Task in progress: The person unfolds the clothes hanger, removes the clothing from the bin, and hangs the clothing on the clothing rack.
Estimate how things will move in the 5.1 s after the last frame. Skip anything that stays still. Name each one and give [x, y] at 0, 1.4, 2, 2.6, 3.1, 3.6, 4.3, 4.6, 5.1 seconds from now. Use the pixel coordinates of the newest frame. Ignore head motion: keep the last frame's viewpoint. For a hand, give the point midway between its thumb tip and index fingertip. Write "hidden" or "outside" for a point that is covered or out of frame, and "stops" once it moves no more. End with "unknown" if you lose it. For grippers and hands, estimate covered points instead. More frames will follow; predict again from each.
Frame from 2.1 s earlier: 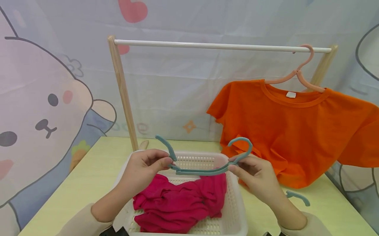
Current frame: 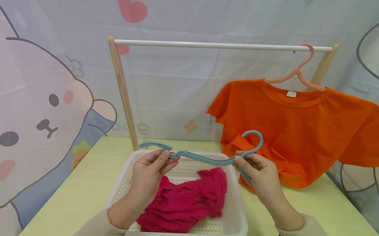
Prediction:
teal plastic clothes hanger: [239, 158] [242, 161] [242, 162] [242, 162] [243, 162] [244, 165] [242, 167] [243, 168] [245, 166]
left hand: [171, 149] [162, 179] [162, 187] [161, 189] [160, 187] [157, 180] [150, 169] [149, 165] [148, 159]
right hand: [231, 156] [233, 158] [233, 159] [233, 159] [233, 159] [234, 162] [233, 166] stops

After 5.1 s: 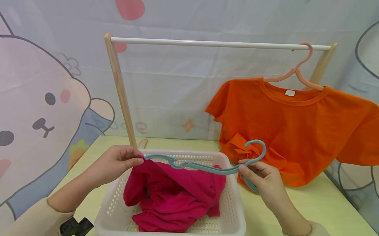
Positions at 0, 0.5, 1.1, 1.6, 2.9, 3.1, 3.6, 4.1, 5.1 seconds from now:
teal plastic clothes hanger: [243, 166] [243, 167] [243, 169] [241, 170] [235, 164] [231, 163] [233, 161] [233, 163] [222, 163]
left hand: [146, 159] [148, 162] [149, 162] [152, 165] [174, 168] [179, 168] [182, 160] [182, 157] [202, 165]
right hand: [234, 164] [234, 165] [234, 167] [232, 168] [228, 162] [225, 162] [225, 160] [225, 161] [215, 161]

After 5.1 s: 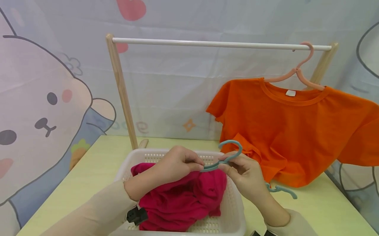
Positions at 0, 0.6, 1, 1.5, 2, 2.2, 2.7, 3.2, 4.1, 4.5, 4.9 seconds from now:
teal plastic clothes hanger: [222, 163] [222, 165] [222, 165] [220, 165] [216, 164] [216, 162] [215, 160] [216, 155] [208, 115] [201, 109] [184, 112]
magenta T-shirt: [181, 198] [181, 196] [181, 196] [180, 196] [179, 196] [179, 195] [178, 194] [178, 190] [177, 171] [177, 167] [175, 168]
left hand: [202, 165] [189, 166] [185, 170] [191, 172] [200, 170] [203, 168] [208, 164] [208, 159] [201, 124] [196, 118] [181, 119]
right hand: [216, 161] [216, 162] [216, 163] [214, 163] [211, 162] [210, 161] [210, 159] [210, 155] [216, 159] [218, 162] [227, 163]

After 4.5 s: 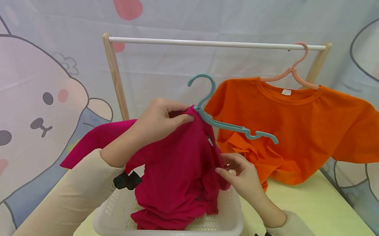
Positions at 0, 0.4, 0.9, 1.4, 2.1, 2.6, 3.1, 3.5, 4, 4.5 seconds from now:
teal plastic clothes hanger: [198, 108] [181, 111] [167, 124] [155, 135] [155, 140] [167, 142] [177, 142] [182, 142] [187, 138] [190, 131]
magenta T-shirt: [175, 166] [173, 167] [172, 174] [168, 180] [168, 183] [171, 183] [174, 184] [176, 183] [179, 181] [181, 177]
left hand: [193, 117] [178, 119] [165, 131] [154, 141] [153, 143] [164, 146] [172, 146] [178, 146] [183, 143] [188, 138]
right hand: [215, 160] [224, 162] [233, 161] [238, 161] [239, 157] [228, 154] [216, 152] [210, 150] [207, 147] [209, 142]

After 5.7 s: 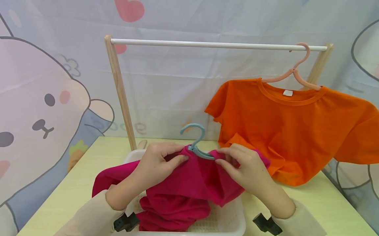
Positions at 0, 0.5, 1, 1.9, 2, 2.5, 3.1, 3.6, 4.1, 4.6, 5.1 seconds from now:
teal plastic clothes hanger: [192, 147] [192, 156] [193, 156] [204, 146] [205, 145] [214, 141] [215, 141] [220, 140] [221, 139] [215, 140] [207, 138]
magenta T-shirt: [184, 185] [184, 190] [184, 190] [187, 186] [188, 186] [190, 185] [191, 185] [193, 184] [190, 183] [188, 183] [186, 182]
left hand: [189, 152] [189, 159] [188, 160] [163, 161] [159, 161] [136, 157] [134, 158] [128, 151] [120, 155] [126, 144] [167, 150]
right hand: [214, 157] [211, 163] [209, 165] [221, 159] [223, 158] [229, 156] [230, 156] [233, 157] [234, 156] [230, 155] [224, 154]

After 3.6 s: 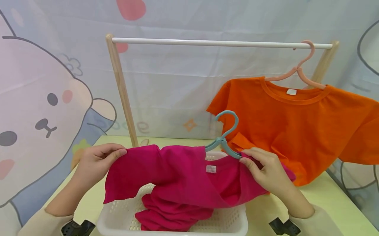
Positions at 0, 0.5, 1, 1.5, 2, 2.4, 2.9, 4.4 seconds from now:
teal plastic clothes hanger: [222, 140] [223, 139] [217, 139] [209, 137] [205, 137] [206, 136] [205, 136] hidden
magenta T-shirt: [195, 184] [192, 182] [190, 183] [188, 182] [186, 181] [185, 181] [186, 182] hidden
left hand: [130, 151] [122, 154] [128, 144] [169, 149] [168, 154] [161, 154] [158, 153] unknown
right hand: [235, 157] [236, 156] [232, 155] [226, 154] [225, 152] [228, 152] [231, 155] unknown

